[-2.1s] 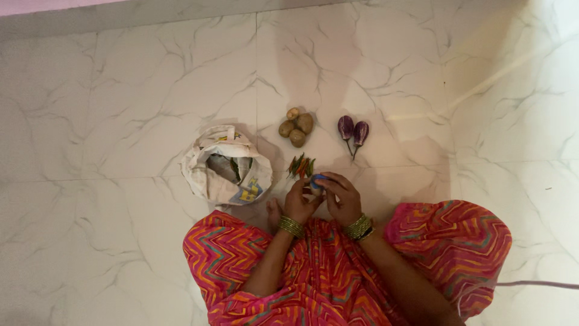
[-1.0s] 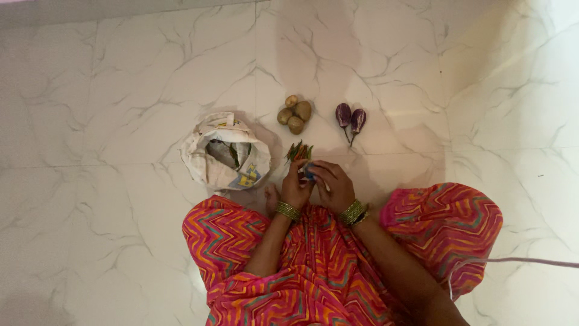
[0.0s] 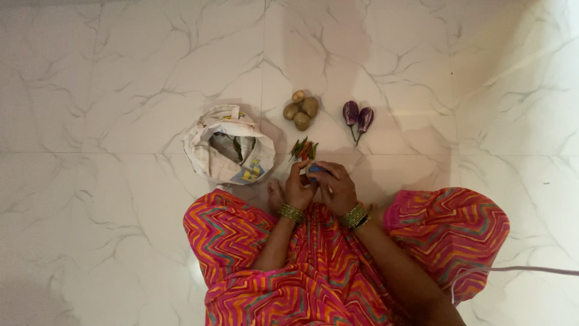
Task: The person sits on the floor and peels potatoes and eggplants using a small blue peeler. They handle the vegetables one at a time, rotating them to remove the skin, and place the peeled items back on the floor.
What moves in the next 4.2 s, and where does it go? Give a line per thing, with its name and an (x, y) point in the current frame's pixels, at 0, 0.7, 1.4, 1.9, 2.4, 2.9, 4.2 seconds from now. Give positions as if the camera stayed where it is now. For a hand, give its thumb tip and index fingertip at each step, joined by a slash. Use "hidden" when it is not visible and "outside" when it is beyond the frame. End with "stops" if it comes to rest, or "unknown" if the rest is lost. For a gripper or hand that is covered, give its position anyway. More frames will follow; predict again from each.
small blue peeler: (316, 170) (325, 166) (313, 173) (313, 170) (325, 166) stops
pale oval potato: (307, 170) (317, 175) (310, 178) (308, 171) (312, 170) (315, 172) (315, 173)
right hand: (321, 178)/(314, 172) (328, 166)/(326, 158) (319, 177)/(316, 164) (320, 176)/(316, 165) (326, 167)/(326, 157) (329, 167)/(327, 159) (326, 173)/(322, 162)

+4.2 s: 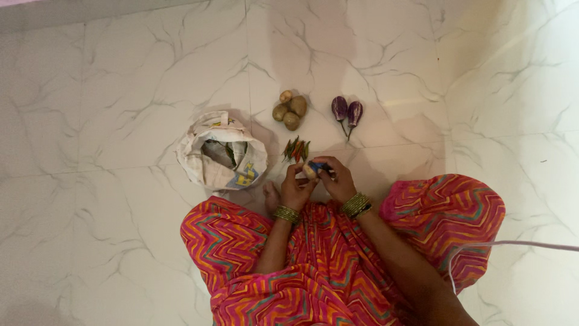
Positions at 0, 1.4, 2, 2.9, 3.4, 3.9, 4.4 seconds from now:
left hand: (317, 178)/(303, 163) (318, 179)/(305, 161) (319, 178)/(303, 164) (315, 175)/(305, 162) (313, 177)/(306, 160) (313, 176)/(310, 159) (306, 172)/(307, 163)
right hand: (320, 171)/(315, 159) (323, 172)/(317, 161) (323, 169)/(322, 155) (326, 162)/(328, 149) (322, 173)/(318, 162) (328, 162)/(325, 151) (320, 170)/(318, 157)

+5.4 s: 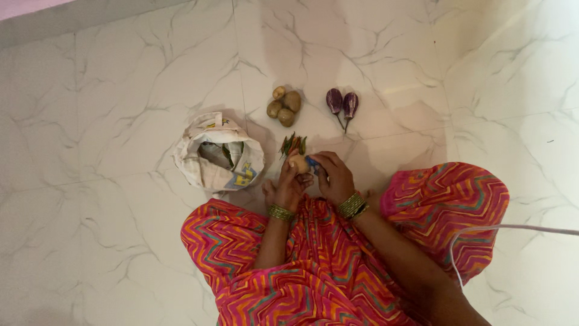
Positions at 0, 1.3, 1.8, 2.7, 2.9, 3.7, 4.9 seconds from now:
small blue peeler: (313, 164) (319, 160) (302, 171) (307, 168) (301, 169) (317, 162) (314, 163)
pale oval potato: (299, 164) (312, 168) (302, 177) (299, 173) (295, 171) (279, 109) (279, 103)
small pale potato: (279, 92) (279, 92) (279, 92) (279, 92) (279, 92) (279, 92) (262, 95)
left hand: (292, 163)/(296, 152) (308, 169)/(309, 154) (292, 162)/(307, 165) (288, 161)/(302, 179) (284, 161)/(301, 172) (290, 113)/(274, 99) (286, 115)/(271, 93)
right hand: (321, 167)/(313, 154) (326, 165)/(318, 153) (312, 176)/(301, 165) (316, 172)/(304, 160) (308, 179)/(295, 171) (322, 163)/(314, 153) (321, 165)/(313, 153)

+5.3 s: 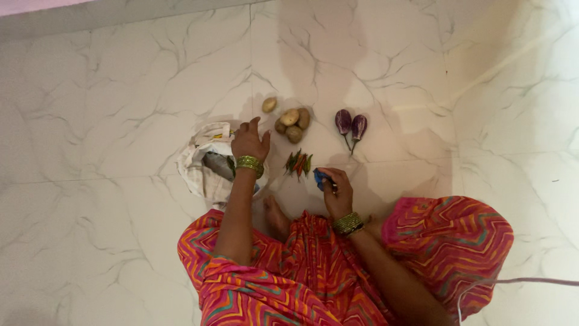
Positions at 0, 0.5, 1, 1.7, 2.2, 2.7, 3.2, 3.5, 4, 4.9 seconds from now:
small blue peeler: (322, 178) (324, 176) (323, 175) (321, 179) (321, 182) (324, 181) (324, 176) (334, 180) (327, 186) (313, 193)
small pale potato: (269, 105) (272, 107) (282, 107) stops
small purple eggplant: hidden hidden hidden hidden hidden hidden (277, 168) (317, 183) (321, 185) (309, 193)
left hand: (268, 133)/(258, 117) (272, 112)/(266, 100) (280, 107)/(279, 105) (263, 118)/(259, 112) (210, 144)/(204, 132) (217, 149)/(196, 142) (283, 178)/(275, 162) (313, 193)/(314, 176) (316, 193)/(319, 174) (301, 181)/(313, 187)
right hand: (326, 179)/(321, 169) (328, 180)/(323, 168) (327, 178)/(323, 166) (325, 181)/(320, 170) (324, 183)/(320, 173) (327, 182)/(323, 171) (328, 177)/(324, 167) (344, 186)/(335, 173) (337, 191)/(327, 179) (321, 202)/(310, 191)

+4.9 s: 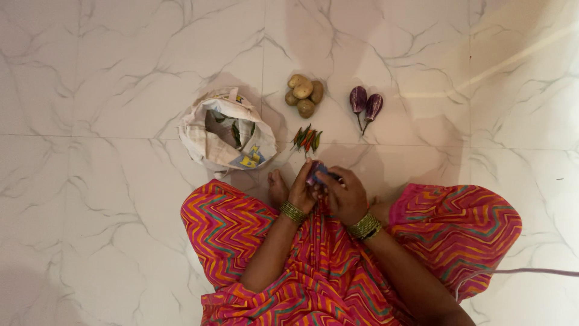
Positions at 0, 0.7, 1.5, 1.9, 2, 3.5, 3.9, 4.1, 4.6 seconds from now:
small blue peeler: (323, 174) (318, 183) (330, 169) (326, 175) (332, 169) (331, 167) (327, 170) (332, 167) (336, 165)
left hand: (307, 160)/(318, 167) (307, 160)/(320, 166) (308, 162)/(318, 170) (309, 162)/(321, 174) (314, 163)/(323, 176) (313, 164)/(324, 168) (311, 161)/(327, 167) (310, 164)/(327, 159) (316, 165)/(325, 165)
right hand: (330, 184)/(320, 172) (323, 192)/(311, 183) (336, 178)/(328, 167) (330, 187)/(323, 177) (338, 178)/(331, 166) (337, 176)/(330, 164) (335, 179)/(328, 167) (340, 174)/(332, 162) (342, 170)/(336, 160)

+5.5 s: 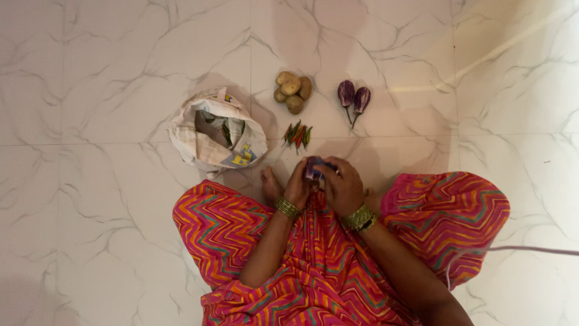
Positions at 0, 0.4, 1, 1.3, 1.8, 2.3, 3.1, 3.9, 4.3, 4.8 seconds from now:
right hand: (327, 176)/(319, 165) (329, 176)/(319, 167) (324, 180)/(316, 170) (324, 185)/(312, 174) (324, 182)/(312, 174) (321, 182)/(309, 173) (327, 175)/(321, 166) (331, 163)/(325, 153) (333, 170)/(326, 161) (325, 175)/(321, 163)

